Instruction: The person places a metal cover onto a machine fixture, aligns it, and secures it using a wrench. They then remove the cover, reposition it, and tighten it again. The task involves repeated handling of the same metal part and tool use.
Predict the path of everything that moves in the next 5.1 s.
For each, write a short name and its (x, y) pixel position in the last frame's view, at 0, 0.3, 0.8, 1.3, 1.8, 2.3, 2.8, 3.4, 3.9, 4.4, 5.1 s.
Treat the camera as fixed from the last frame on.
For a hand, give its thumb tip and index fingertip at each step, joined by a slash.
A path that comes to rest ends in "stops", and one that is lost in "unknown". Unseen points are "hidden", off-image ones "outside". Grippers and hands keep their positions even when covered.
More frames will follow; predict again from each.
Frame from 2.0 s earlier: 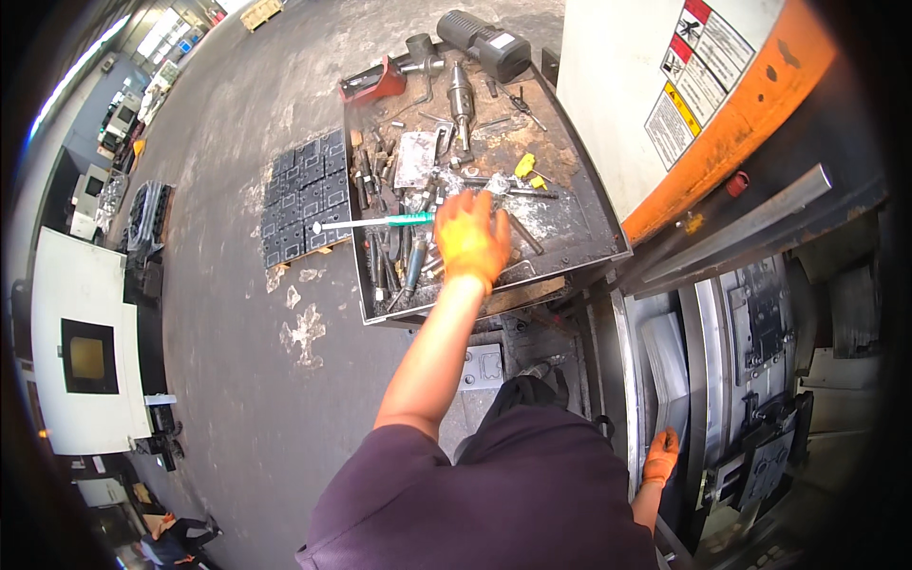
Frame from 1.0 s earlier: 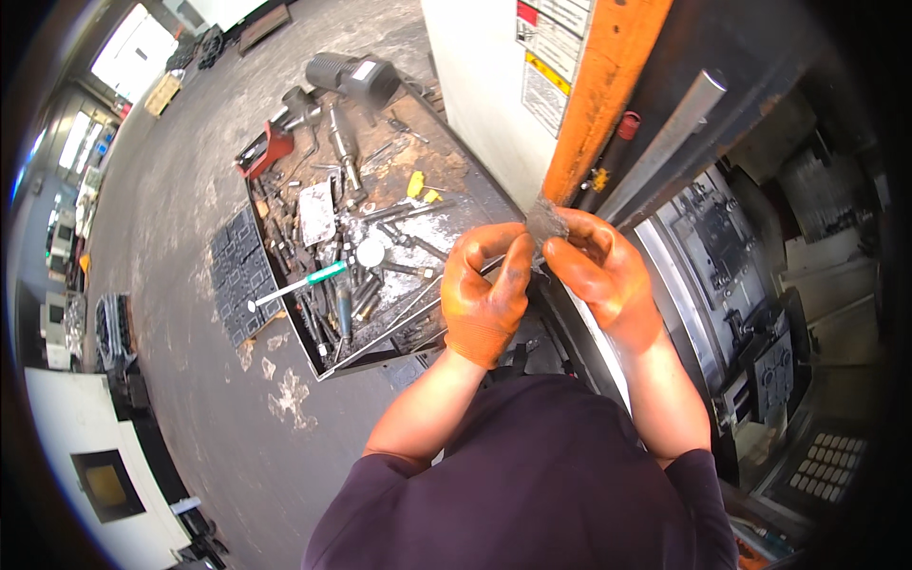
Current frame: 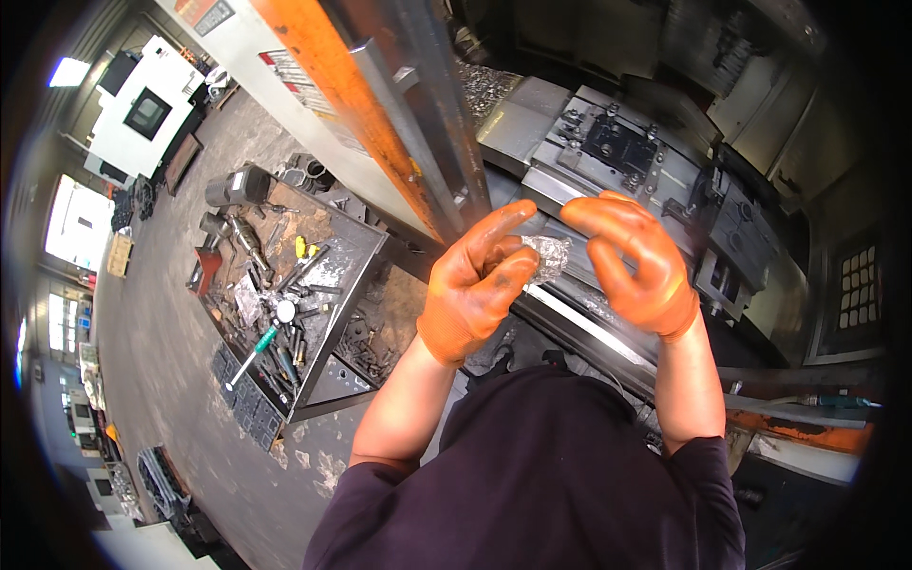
small thin metal shim: (546, 256) (642, 261) (699, 276) (676, 174) (699, 169) (727, 189) (734, 161) (717, 149) (717, 149) hidden hidden
left hand: (528, 266)/(525, 210) (621, 289)/(619, 228) (689, 264)/(683, 220) (668, 188)/(661, 124) (685, 177)/(689, 171) (723, 191)/(720, 193) (716, 151)/(708, 152) (717, 148)/(706, 143) (717, 149)/(710, 153) (720, 148)/(710, 153) (714, 148)/(706, 147)
right hand: (598, 250)/(577, 212) (649, 284)/(641, 252) (713, 287)/(716, 271) (683, 193)/(676, 178) (703, 177)/(702, 175) (734, 194)/(727, 193) (740, 159)/(737, 162) (719, 155)/(721, 162) (725, 152)/(734, 167) (776, 200)/(773, 207) (730, 255)/(741, 227)

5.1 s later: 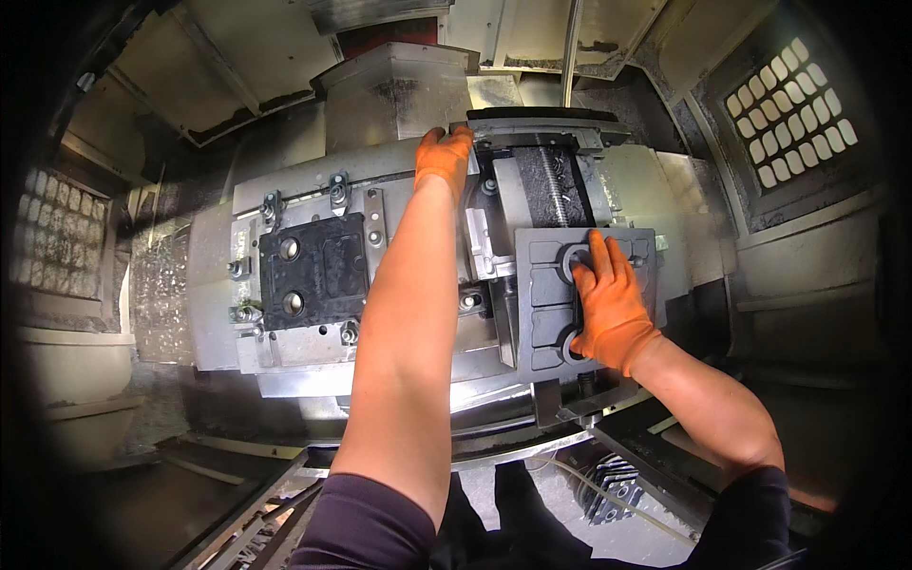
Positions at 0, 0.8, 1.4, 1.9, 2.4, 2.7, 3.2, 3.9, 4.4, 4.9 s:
gray ribbed metal cover with two holes: (584, 296) (568, 174) (549, 179) (548, 181) (539, 187) (540, 186) (540, 193) stops
left hand: (453, 132)/(441, 133) (461, 127)/(439, 125) (467, 126)/(442, 125) (455, 125)/(456, 122) (456, 141)/(451, 135) (476, 150)/(458, 136) (470, 134)/(437, 129) (449, 128)/(454, 129) (444, 121)/(442, 124) (451, 121)/(452, 127)
right hand: (578, 336)/(579, 267) (590, 199)/(558, 126) (561, 206)/(541, 141) (553, 207)/(534, 144) (547, 215)/(529, 149) (548, 218)/(529, 152) (537, 207)/(519, 144) (631, 233)/(628, 225) (630, 234)/(632, 227) (632, 232)/(637, 223)

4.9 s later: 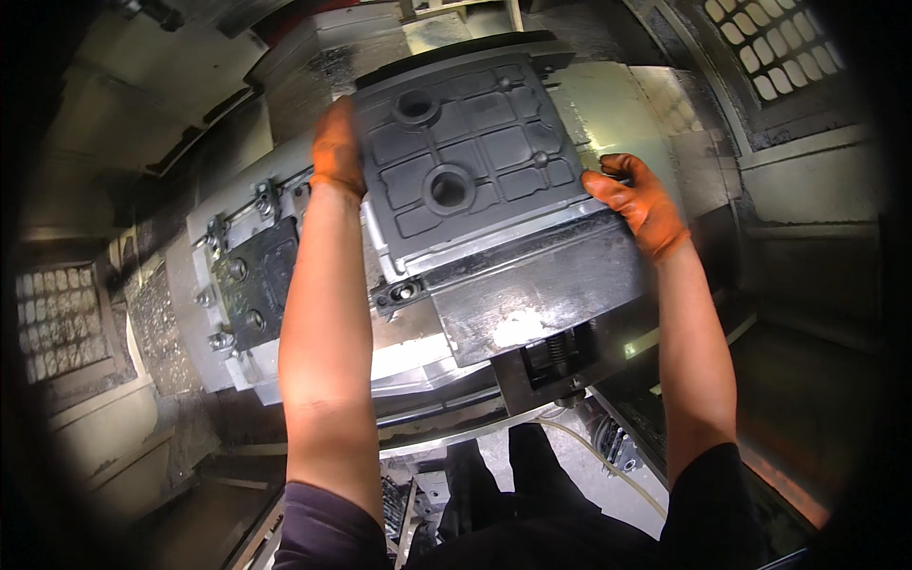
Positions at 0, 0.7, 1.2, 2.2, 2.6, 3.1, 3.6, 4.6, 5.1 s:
left hand: (347, 94)/(360, 97) (384, 189)/(369, 165) (377, 232)/(368, 207) (408, 426)/(395, 407) (381, 348)/(353, 320) (447, 132)/(445, 102) (438, 211)/(437, 165) (657, 516)/(670, 502) (724, 504)/(729, 489)
right hand: (592, 179)/(604, 161) (571, 138)/(577, 112) (518, 69)/(519, 64) (438, 271)/(414, 253) (569, 182)/(558, 169) (540, 508)/(546, 490) (700, 512)/(704, 508) (733, 488)/(738, 482) (726, 502)/(727, 499)

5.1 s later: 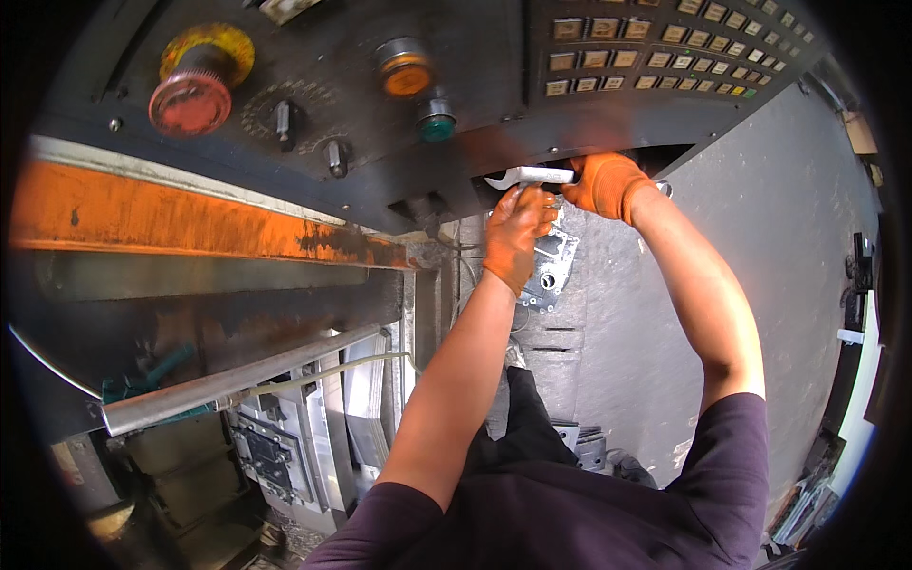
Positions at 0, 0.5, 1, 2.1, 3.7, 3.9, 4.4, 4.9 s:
silver open-end wrench: (573, 177) (631, 263) (506, 402) (364, 368) (325, 358) (358, 355) (297, 386) (408, 341)
left hand: (539, 207)/(533, 187) (518, 182)/(507, 172) (427, 376)/(461, 367) (220, 355)/(205, 356) stops
right hand: (567, 189)/(576, 179) (613, 272)/(616, 277) (492, 392)/(477, 371) (360, 382)/(359, 376) (322, 336)/(333, 316) (361, 362)/(362, 346) (300, 402)/(296, 380) (384, 308)/(390, 310)

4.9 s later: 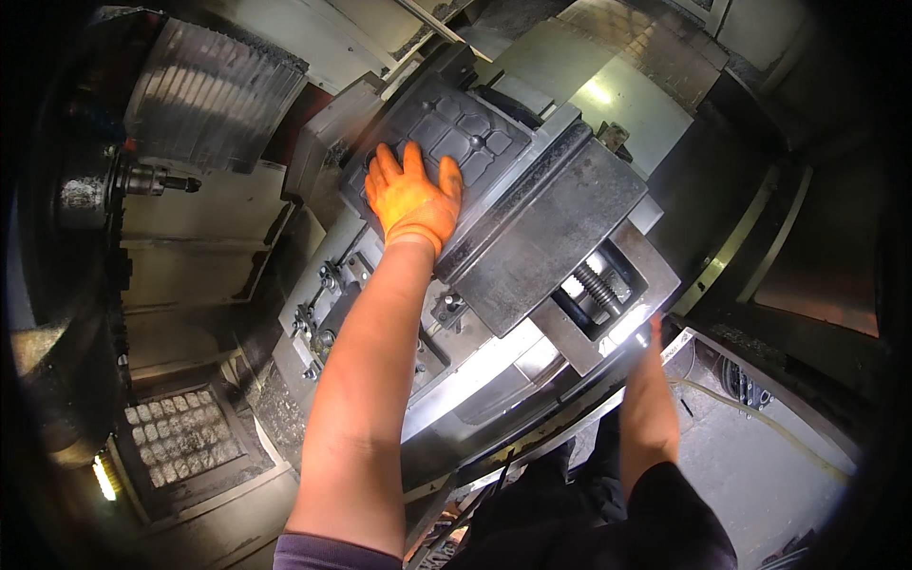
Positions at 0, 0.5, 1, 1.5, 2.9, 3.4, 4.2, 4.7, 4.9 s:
silver open-end wrench: (646, 339) (660, 418) (723, 279) (694, 285) (712, 365) (716, 298) (738, 292) (744, 264) (731, 266)
right hand: (655, 288)/(648, 291) (698, 435)/(672, 391) (735, 245)/(742, 238) (718, 252)/(721, 245) (765, 356)/(771, 318) (761, 243)/(763, 225) (751, 258)/(756, 248) (740, 249)/(743, 246) (734, 234)/(740, 234)

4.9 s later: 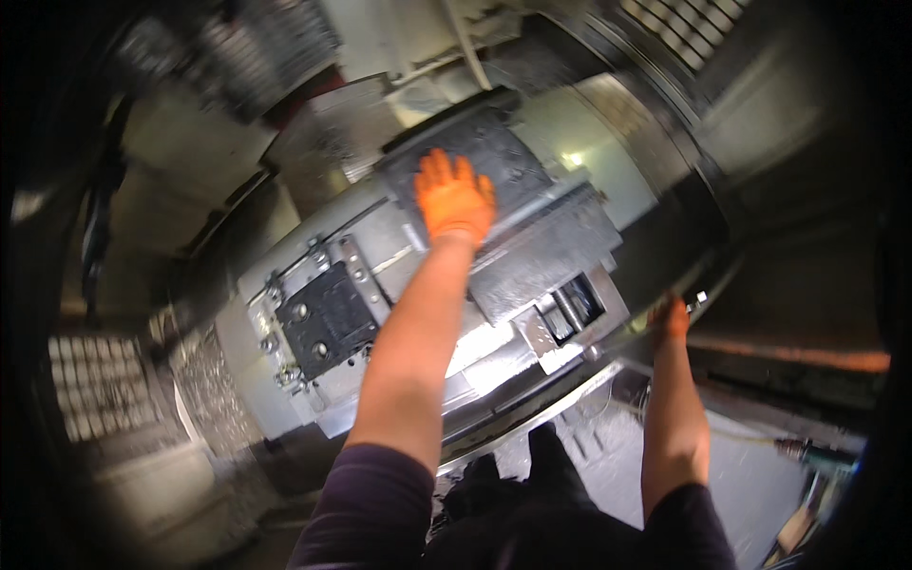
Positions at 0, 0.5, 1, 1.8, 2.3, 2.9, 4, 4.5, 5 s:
silver open-end wrench: (663, 316) (502, 153) (485, 164) (486, 164) (485, 164) (487, 161) (492, 174) stops
left hand: (485, 179)/(459, 157) (422, 199)/(395, 181) (451, 272)/(447, 262) (455, 275)/(447, 262) (453, 266)/(444, 258) (455, 276)/(453, 266) (397, 184)/(412, 175) (398, 183)/(414, 171) (408, 179)/(417, 165)
right hand: (670, 292)/(675, 294) (501, 165)/(509, 148) (473, 173)/(488, 154) (473, 173)/(492, 155) (475, 174)/(492, 157) (476, 171)/(490, 154) (482, 179)/(491, 160) stops

